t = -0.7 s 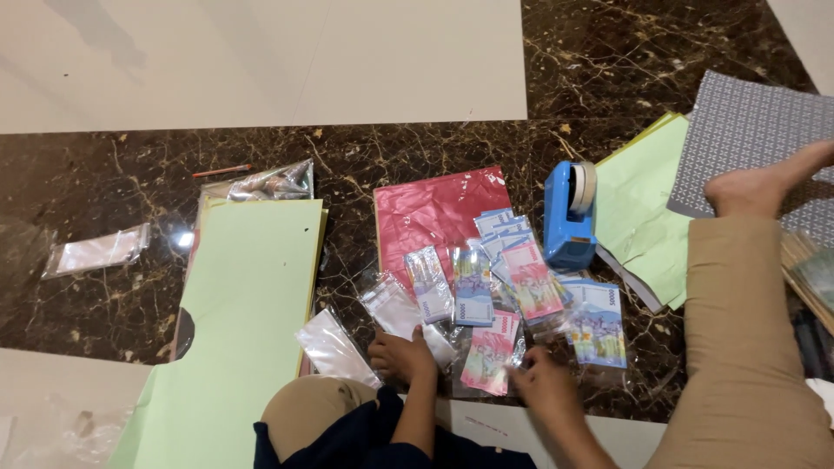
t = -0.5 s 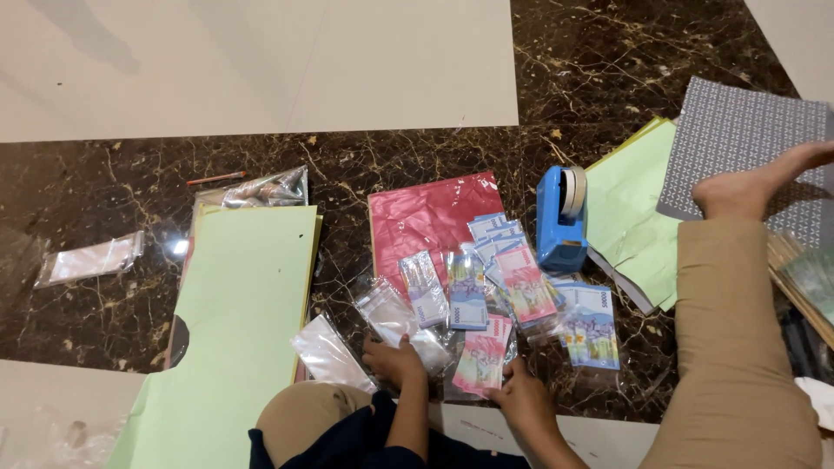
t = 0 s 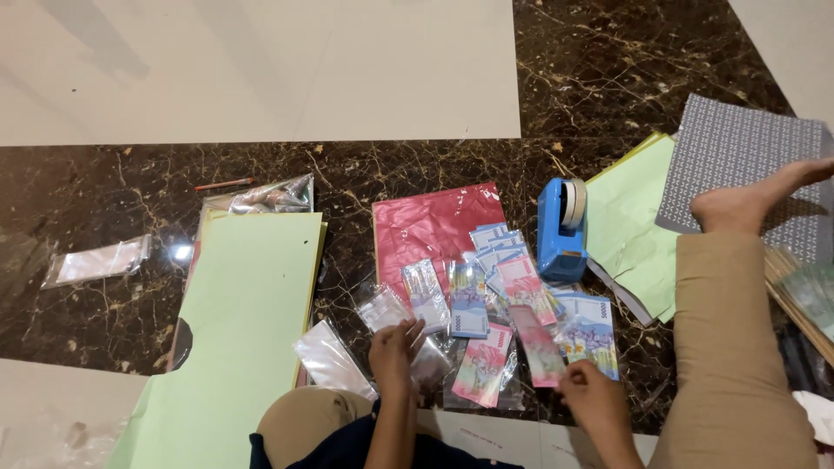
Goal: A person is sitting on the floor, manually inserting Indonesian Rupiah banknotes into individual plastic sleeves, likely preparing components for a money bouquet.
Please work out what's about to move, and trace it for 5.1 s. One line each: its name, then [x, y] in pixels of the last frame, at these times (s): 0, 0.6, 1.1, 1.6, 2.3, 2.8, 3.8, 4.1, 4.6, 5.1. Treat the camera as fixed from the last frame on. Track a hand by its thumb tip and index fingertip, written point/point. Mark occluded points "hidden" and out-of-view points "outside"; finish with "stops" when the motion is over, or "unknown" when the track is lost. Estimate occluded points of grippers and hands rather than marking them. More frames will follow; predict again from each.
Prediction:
pink rupiah banknote in a clear sleeve: [537, 345] [553, 340] [544, 360] [547, 385] [526, 412] [558, 343] [505, 357] [498, 350] [492, 355] [487, 361]
left hand: [403, 325]/[405, 328] [475, 356]/[475, 357] [486, 377]/[486, 366] [494, 395]/[494, 390] [502, 409]/[502, 403] [476, 344]/[453, 334] [484, 358]/[487, 344] [485, 359]/[489, 344] [485, 361]/[485, 352] [477, 358]/[479, 358]
right hand: [564, 386]/[565, 379] [601, 356]/[597, 340] [594, 365]/[589, 343] [590, 376]/[581, 350] [544, 406]/[536, 394] [581, 356]/[582, 344] [522, 389]/[530, 356] [519, 386]/[530, 357] [527, 385]/[525, 367] [523, 393]/[519, 383]

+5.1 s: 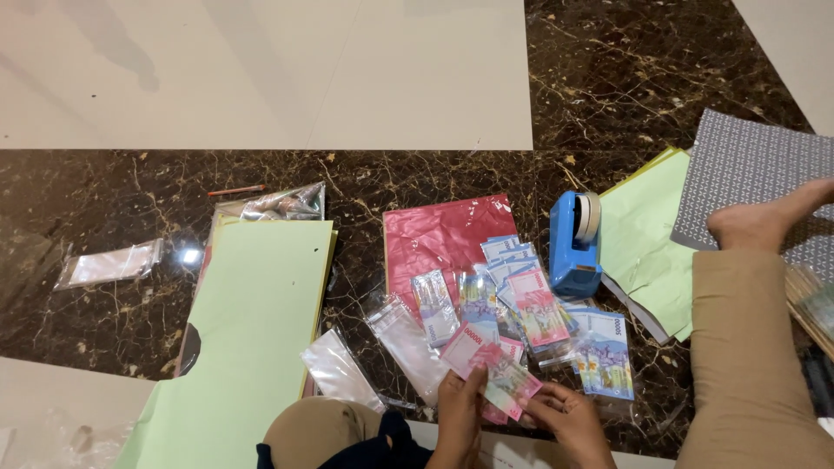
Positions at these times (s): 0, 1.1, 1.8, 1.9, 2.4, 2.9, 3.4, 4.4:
pink rupiah banknote in a clear sleeve: [491, 371] [489, 364] [489, 363] [490, 364] [494, 363] [479, 360] stops
left hand: [481, 368]/[484, 368] [486, 366]/[491, 365] [493, 370]/[498, 366] [493, 370]/[499, 365] [497, 373]/[502, 370] [479, 362]/[485, 362] [489, 369]/[492, 370] [489, 368]/[495, 367]
right hand: [527, 405]/[524, 394] [536, 397]/[531, 382] [534, 399]/[526, 392] [533, 398]/[526, 394] [535, 397]/[534, 397] [543, 394]/[534, 368] [540, 394]/[537, 370] [549, 387]/[541, 352]

